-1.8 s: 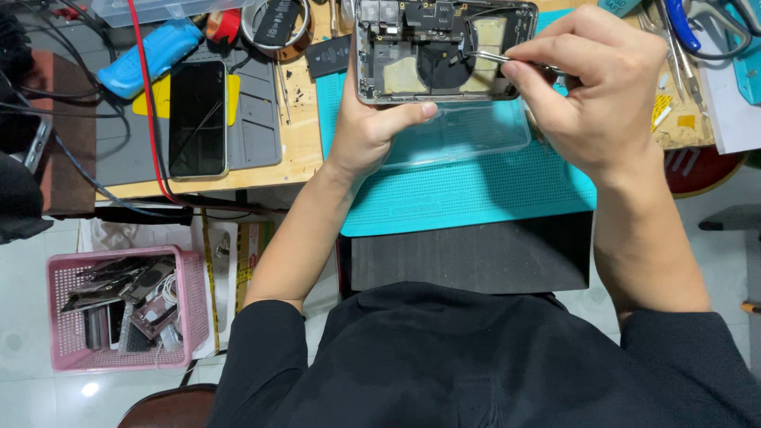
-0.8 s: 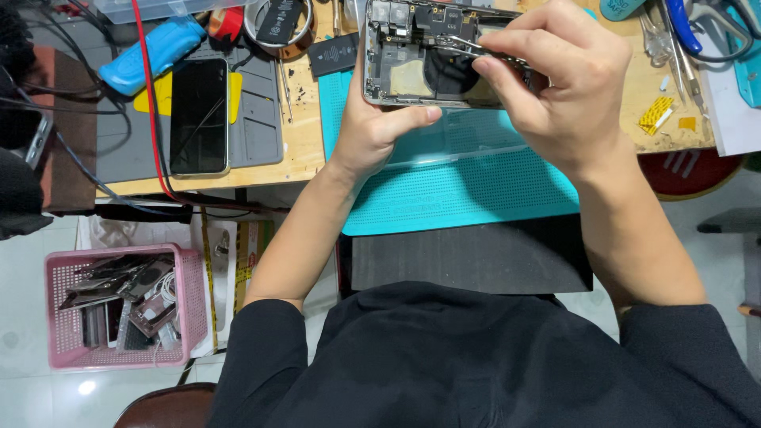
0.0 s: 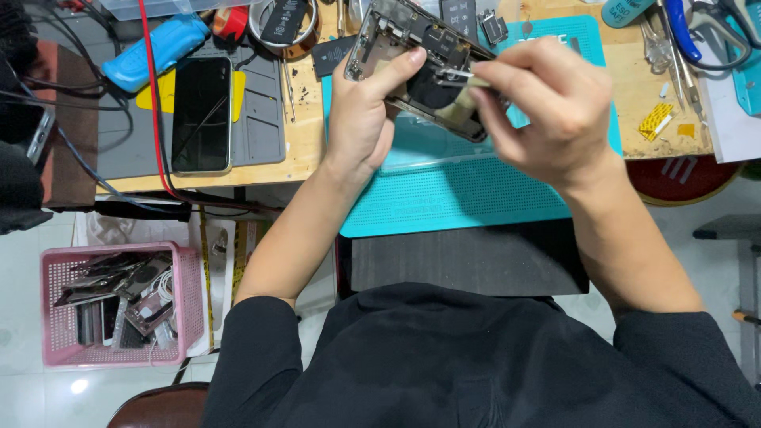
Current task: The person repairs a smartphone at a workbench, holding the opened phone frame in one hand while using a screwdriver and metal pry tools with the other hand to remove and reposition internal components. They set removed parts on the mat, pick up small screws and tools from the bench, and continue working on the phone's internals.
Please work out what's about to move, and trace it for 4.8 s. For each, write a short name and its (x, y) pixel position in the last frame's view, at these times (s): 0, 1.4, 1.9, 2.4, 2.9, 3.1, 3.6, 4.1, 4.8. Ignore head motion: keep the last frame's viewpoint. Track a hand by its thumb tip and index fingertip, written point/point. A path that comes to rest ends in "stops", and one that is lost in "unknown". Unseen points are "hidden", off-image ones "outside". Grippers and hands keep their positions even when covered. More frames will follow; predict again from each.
opened smartphone frame: (428, 69) (407, 82) (402, 81) stops
metal tweezers: (482, 78) (501, 71) (486, 73) (478, 77) (473, 79) (473, 89) (479, 84) (470, 57) (470, 58)
phone logic board: (438, 42) (422, 54) (418, 56) (416, 58) (417, 65) stops
left hand: (417, 58)/(411, 26) (399, 74)/(392, 7) (395, 72)/(396, 1) (393, 72)/(396, 10) (397, 76)/(398, 23) (395, 78)/(396, 22) (393, 76)/(391, 16) stops
right hand: (482, 79)/(484, 69) (515, 74)/(508, 70) (498, 68)/(495, 69) (492, 76)/(493, 74) (483, 77)/(489, 83) (484, 85)/(494, 88) (494, 78)/(498, 80) (486, 69)/(483, 57) (473, 63)/(478, 56)

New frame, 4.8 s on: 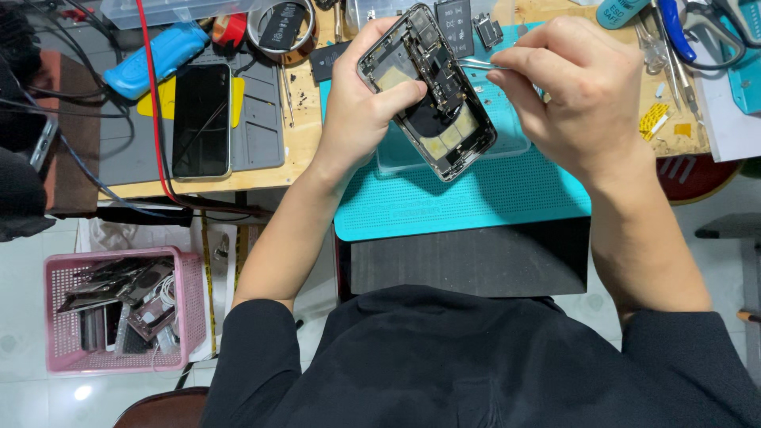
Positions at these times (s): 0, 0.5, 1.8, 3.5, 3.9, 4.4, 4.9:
opened smartphone frame: (427, 93) (429, 84) (508, 40) outside outside outside outside
metal tweezers: (497, 68) (493, 69) outside hidden hidden outside outside
phone logic board: (441, 75) (437, 69) outside hidden hidden hidden hidden
left hand: (422, 88)/(417, 30) (421, 81)/(414, 22) (494, 27)/outside outside outside outside outside
right hand: (499, 72)/(505, 66) (499, 69)/(500, 68) outside unknown

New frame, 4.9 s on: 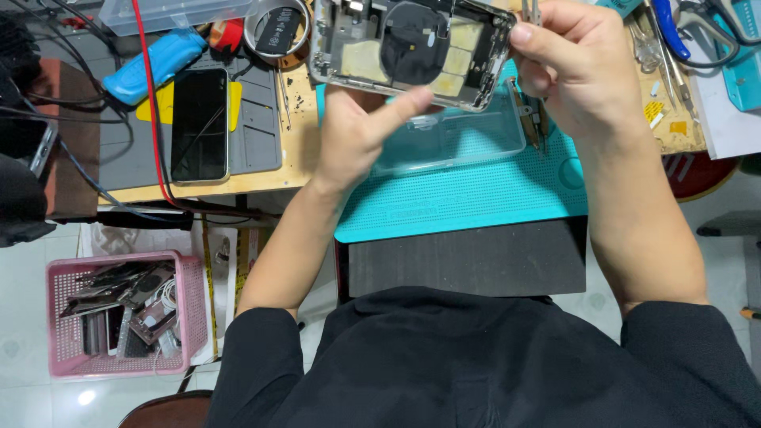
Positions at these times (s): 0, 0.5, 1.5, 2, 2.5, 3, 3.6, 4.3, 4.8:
opened smartphone frame: (411, 48) (329, 18) (398, 3) outside outside outside outside outside (350, 0)
metal tweezers: (530, 12) (492, 3) (508, 100) stops
brass screwdriver with blue cap: (543, 121) (543, 121) (549, 94) outside outside outside (557, 61) (550, 37) (553, 43)
left hand: (420, 94)/(421, 72) (374, 62)/(387, 50) (428, 48)/(439, 25) (407, 41)/(424, 32) (403, 43)/(417, 35) (398, 40)/(414, 20) (395, 33)/(419, 9) (394, 31)/(418, 10) (391, 33)/(407, 19)
right hand: (517, 44)/(511, 52) (492, 23)/(486, 10) (554, 53)/(568, 57) outside outside outside (548, 20)/outside (544, 33)/outside (533, 48)/(546, 39)

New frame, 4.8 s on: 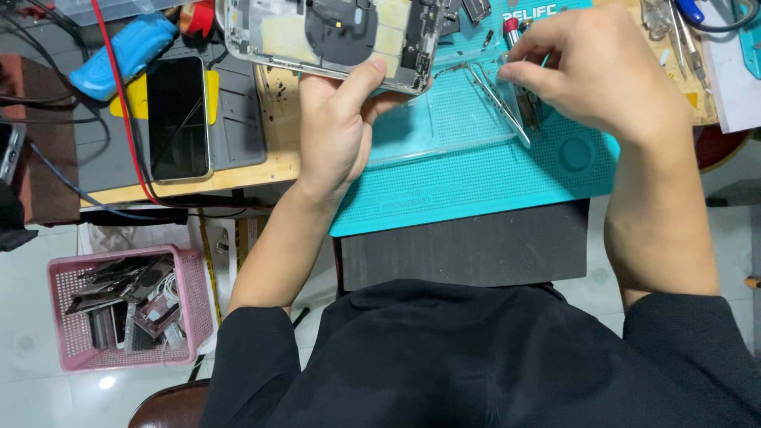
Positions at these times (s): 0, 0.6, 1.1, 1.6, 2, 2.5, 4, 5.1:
opened smartphone frame: (333, 33) (361, 32) (423, 27) (459, 27) (456, 44) (435, 53) (446, 62) (461, 51)
flat metal pry tool: (573, 56) (573, 56) (573, 56) (681, 51) (738, 86) (605, 63) outside (617, 9)
left hand: (376, 63)/(392, 48) (391, 66)/(402, 46) (437, 49)/(453, 28) (470, 56)/(476, 41) (448, 59)/(451, 20) (421, 56)/(432, 15) (429, 73)/(438, 21) (428, 87)/(429, 63)
right hand: (520, 64)/(533, 54) (489, 106)/(513, 87) (592, 58)/(614, 46) (601, 67)/(606, 52) (602, 61)/(605, 34) (601, 21)/(588, 13) outside (612, 4)/(602, 5)

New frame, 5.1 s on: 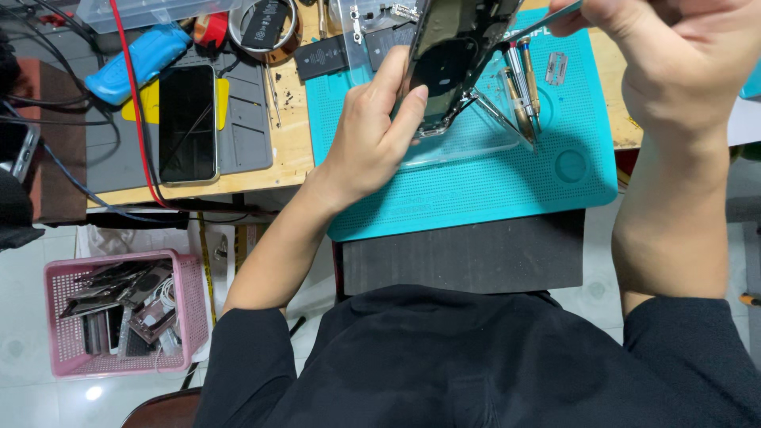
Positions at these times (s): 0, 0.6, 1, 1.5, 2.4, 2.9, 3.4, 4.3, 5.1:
opened smartphone frame: (454, 59) (430, 73) (421, 69) (424, 67) (420, 68) (418, 65) (404, 59) (388, 50) (391, 50)
flat metal pry tool: (559, 15) (516, 42) (504, 40) (505, 33) (502, 47) (516, 29) (521, 54) (489, 46) (526, 52)
left hand: (422, 92)/(424, 70) (413, 83)/(424, 54) (405, 73)/(413, 37) (406, 71)/(418, 31) (416, 95)/(411, 26) (416, 96)/(410, 25) (404, 81)/(397, 20) (386, 66)/(372, 22) (379, 65)/(380, 20)
right hand: (593, 19)/(585, 20) (526, 39)/(522, 41) (503, 42)/(507, 19) (485, 50)/(494, 29) (511, 38)/(513, 38) (553, 12)/(546, 26) (567, 39)/(572, 30) (496, 32)/(498, 27) (505, 67)/(513, 42)

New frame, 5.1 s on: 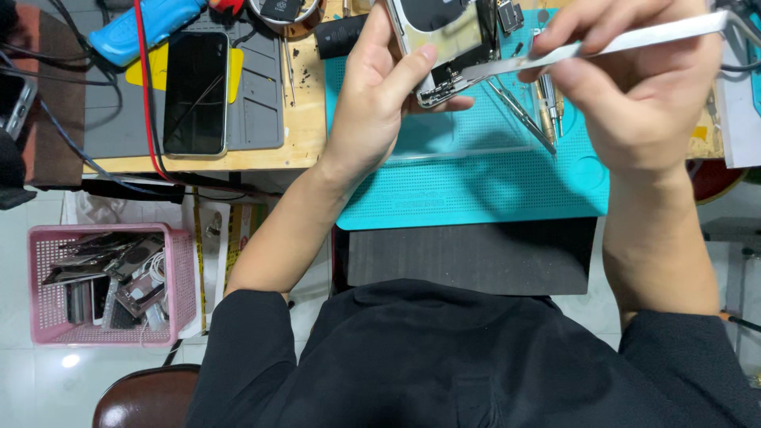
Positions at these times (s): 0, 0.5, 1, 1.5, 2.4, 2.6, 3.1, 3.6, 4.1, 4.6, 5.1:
opened smartphone frame: (440, 33) (453, 41) (449, 41) (443, 40) (436, 43) (435, 42) (435, 41) (434, 40) (457, 51) (467, 65) (463, 75)
flat metal pry tool: (594, 48) (551, 97) (541, 119) (547, 106) (530, 118) (530, 117) (565, 78) (559, 65) (561, 55) (514, 45) (488, 60)
left hand: (426, 48)/outside (432, 59)/(442, 1) (429, 54)/outside (425, 52)/outside (418, 55)/(431, 6) (419, 55)/(431, 4) (415, 58)/outside (415, 57)/outside (419, 49)/(453, 26) (439, 66)/(468, 66) (440, 72)/(475, 59)
right hand: (568, 61)/(581, 36) (512, 99)/(515, 94) (509, 108)/(510, 111) (512, 103)/(520, 101) (503, 109)/(505, 110) (510, 107)/(512, 106) (550, 70)/(574, 58) (557, 61)/(583, 46) (561, 54)/(583, 40) (528, 50)/(525, 43) (495, 42)/(496, 32)

